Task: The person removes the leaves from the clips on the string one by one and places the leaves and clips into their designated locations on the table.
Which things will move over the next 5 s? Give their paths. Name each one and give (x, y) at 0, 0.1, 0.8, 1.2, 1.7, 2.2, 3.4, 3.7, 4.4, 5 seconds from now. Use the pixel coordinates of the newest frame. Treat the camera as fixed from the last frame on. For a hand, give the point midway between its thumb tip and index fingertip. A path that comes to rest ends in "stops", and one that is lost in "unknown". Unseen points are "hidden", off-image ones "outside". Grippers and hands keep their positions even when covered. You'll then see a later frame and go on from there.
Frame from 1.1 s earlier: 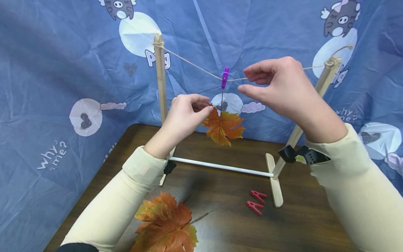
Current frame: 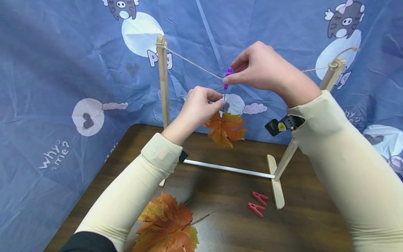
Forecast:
orange maple leaf: (225, 128) (225, 128) (227, 128) (226, 131) (224, 133) (218, 139) (206, 151) (200, 157) (186, 175) (174, 189)
purple clothespin: (227, 78) (227, 78) (228, 78) (229, 79) (229, 76) (235, 67) (247, 86) (250, 96) (254, 128) (256, 152)
left hand: (222, 101) (222, 101) (225, 100) (224, 100) (224, 102) (222, 107) (213, 118) (209, 123) (199, 137) (188, 148)
right hand: (222, 80) (222, 81) (221, 80) (223, 79) (226, 71) (232, 61) (242, 90) (245, 100) (251, 132) (253, 155)

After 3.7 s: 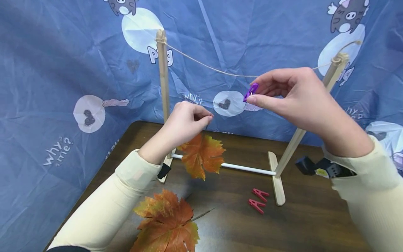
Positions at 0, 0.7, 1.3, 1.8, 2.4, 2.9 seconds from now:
orange maple leaf: (201, 154) (186, 171) (174, 185) (166, 203) (166, 216) (166, 221)
purple clothespin: (251, 92) (255, 125) (256, 149) (254, 163) (252, 184) (251, 195)
left hand: (210, 120) (199, 134) (188, 145) (183, 159) (185, 174) (183, 180)
right hand: (245, 96) (252, 129) (254, 153) (250, 163) (249, 183) (248, 194)

